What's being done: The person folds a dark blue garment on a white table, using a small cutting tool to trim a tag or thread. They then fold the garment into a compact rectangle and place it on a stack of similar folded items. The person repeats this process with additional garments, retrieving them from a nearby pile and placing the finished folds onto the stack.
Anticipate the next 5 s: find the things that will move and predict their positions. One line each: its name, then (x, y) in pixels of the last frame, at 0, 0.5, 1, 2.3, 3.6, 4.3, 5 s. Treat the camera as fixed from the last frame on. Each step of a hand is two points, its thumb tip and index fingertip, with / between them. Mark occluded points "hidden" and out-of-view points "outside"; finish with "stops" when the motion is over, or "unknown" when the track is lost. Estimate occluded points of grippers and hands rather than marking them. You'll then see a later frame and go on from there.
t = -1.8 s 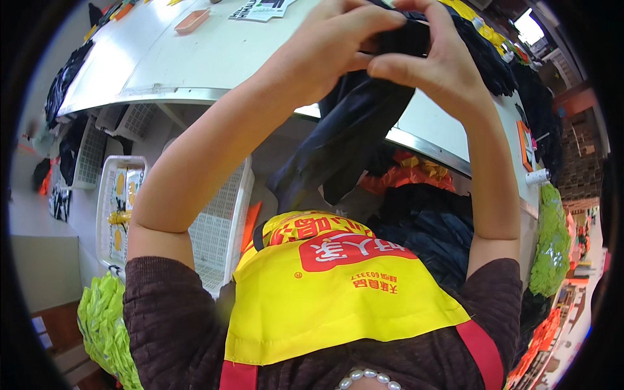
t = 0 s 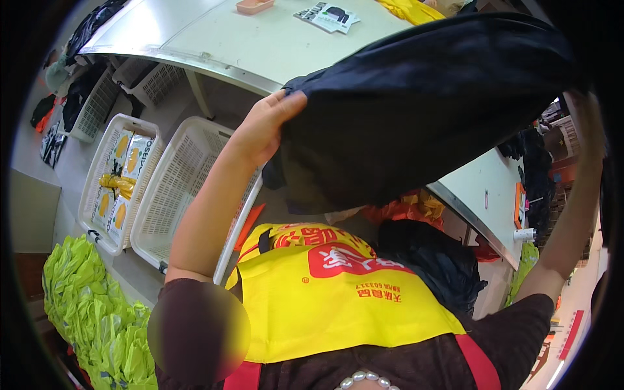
dark blue trousers: (419, 107) (359, 81) outside (357, 95) (359, 92) (353, 95) (364, 98)
left hand: (301, 99)/(313, 100) (264, 52)/(259, 54) (497, 32)/(493, 5) (232, 64)/(236, 74) (287, 40)/(285, 38) (246, 63)/(241, 64) (292, 36)/(284, 35)

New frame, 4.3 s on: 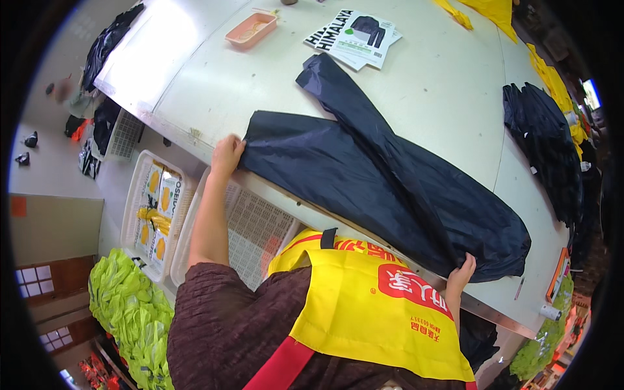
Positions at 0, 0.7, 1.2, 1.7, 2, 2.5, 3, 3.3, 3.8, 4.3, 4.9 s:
dark blue trousers: (385, 185) (401, 182) (385, 183) (368, 181) (375, 180) (361, 177) (348, 177) (358, 175) (357, 163) (368, 168) (371, 168)
left hand: (243, 141)/(238, 141) (305, 79)/(296, 75) outside (232, 136)/(230, 144) (276, 131)/(276, 124) (326, 184)/(323, 167) (271, 159)/(267, 153) (290, 177)/(290, 168) (245, 136)/(241, 135) (261, 176)/(262, 148) (238, 113)/(232, 120)
right hand: (461, 268)/(468, 253) (459, 270)/(467, 255) (460, 271)/(468, 254) (466, 269)/(470, 253) (473, 264)/(473, 247) (303, 117)/(300, 111) (285, 127)/(272, 130) (292, 144)/(298, 144) (308, 50)/(302, 41) (452, 246)/(462, 229) (456, 262)/(460, 246)

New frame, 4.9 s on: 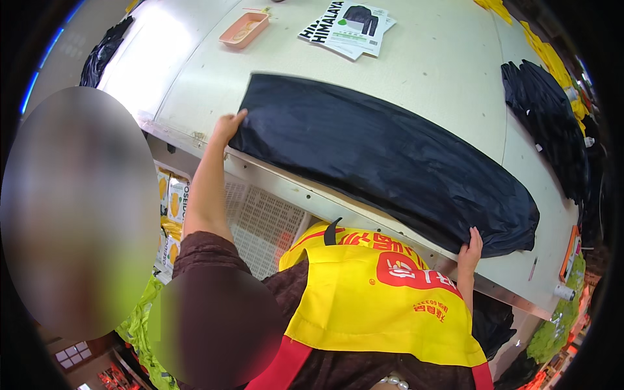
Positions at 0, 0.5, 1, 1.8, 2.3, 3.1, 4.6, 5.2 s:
dark blue trousers: (380, 156) (495, 199) (532, 238) (553, 247) (539, 225) (482, 144) (524, 214) (566, 255)
left hand: (245, 109)/(239, 117) (249, 130)/(235, 124) (261, 141)/(252, 147) (251, 159)/(240, 144) (239, 142)/(239, 140) (260, 108)/(248, 99) (429, 24)/(421, 7) (497, 239)/(500, 233)
right hand: (470, 246)/(473, 230) (472, 249)/(478, 234) (527, 245)/(525, 256) (516, 260)/(526, 245) (505, 259)/(504, 255) (520, 225)/(527, 223) (385, 191)/(399, 161) (389, 238)/(396, 219)

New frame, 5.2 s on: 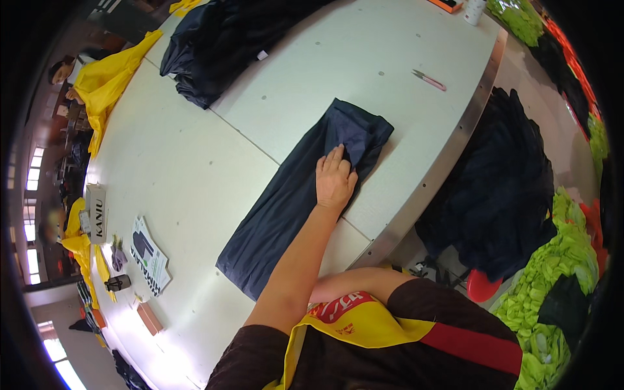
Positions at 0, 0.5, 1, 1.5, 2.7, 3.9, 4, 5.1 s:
dark blue trousers: (297, 195) (298, 206) (298, 206) (316, 174) (300, 210) (181, 128) stops
left hand: (354, 169)/(346, 164) (262, 239)/(247, 226) (243, 275)/(245, 271) (304, 179)/(289, 172) (307, 232)/(279, 209) (253, 270)/(232, 269) (252, 268)/(233, 265) (566, 307)/(574, 294)
right hand: (308, 312)/(295, 298) (325, 176)/(326, 151) (291, 214)/(286, 191) (296, 205)/(278, 208) (322, 167)/(333, 166) (273, 191)/(271, 194) (300, 201)/(296, 205) (534, 181)/(531, 188)

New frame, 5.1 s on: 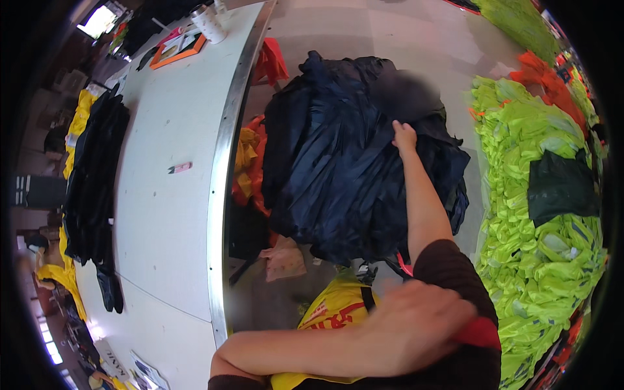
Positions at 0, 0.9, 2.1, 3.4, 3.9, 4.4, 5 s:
dark blue trousers: (375, 146) (363, 277) (249, 386) (329, 282) (317, 323) (288, 385) outside
crumpled dark blue garment: hidden hidden (374, 381) (454, 94) (360, 243) (338, 295) hidden
left hand: (446, 344)/(469, 314) (364, 299)/(379, 261) outside/(241, 372) (328, 318)/(329, 315) (304, 350)/(306, 344) outside outside
right hand: (395, 124)/(397, 133) (378, 322)/(352, 328) outside/(263, 389) (478, 78)/(481, 77) (361, 230)/(355, 190) (278, 375)/(261, 361) outside

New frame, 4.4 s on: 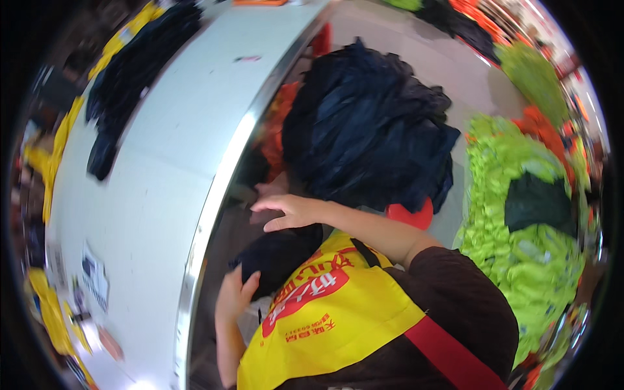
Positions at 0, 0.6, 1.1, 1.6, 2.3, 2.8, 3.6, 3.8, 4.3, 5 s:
dark blue trousers: (278, 253) (217, 256) (210, 266) (225, 287) (171, 286) outside (144, 218) (145, 208) (160, 205) (133, 276)
left hand: (257, 274)/(254, 266) (165, 273)/(160, 262) (173, 295)/(160, 282) (197, 334)/(188, 342) (133, 343)/(119, 331) outside (220, 287)/(236, 273) (202, 266)/(222, 251) (174, 294)/(179, 276) (221, 367)/(207, 359)
right hand: (273, 233)/(258, 215) (196, 194)/(201, 175) (244, 222)/(233, 212) (280, 220)/(276, 206) (172, 168)/(156, 156) (234, 347)/(251, 352) (69, 177)/(49, 161) (66, 157)/(48, 140) (112, 52)/(91, 51) (79, 93)/(55, 107)

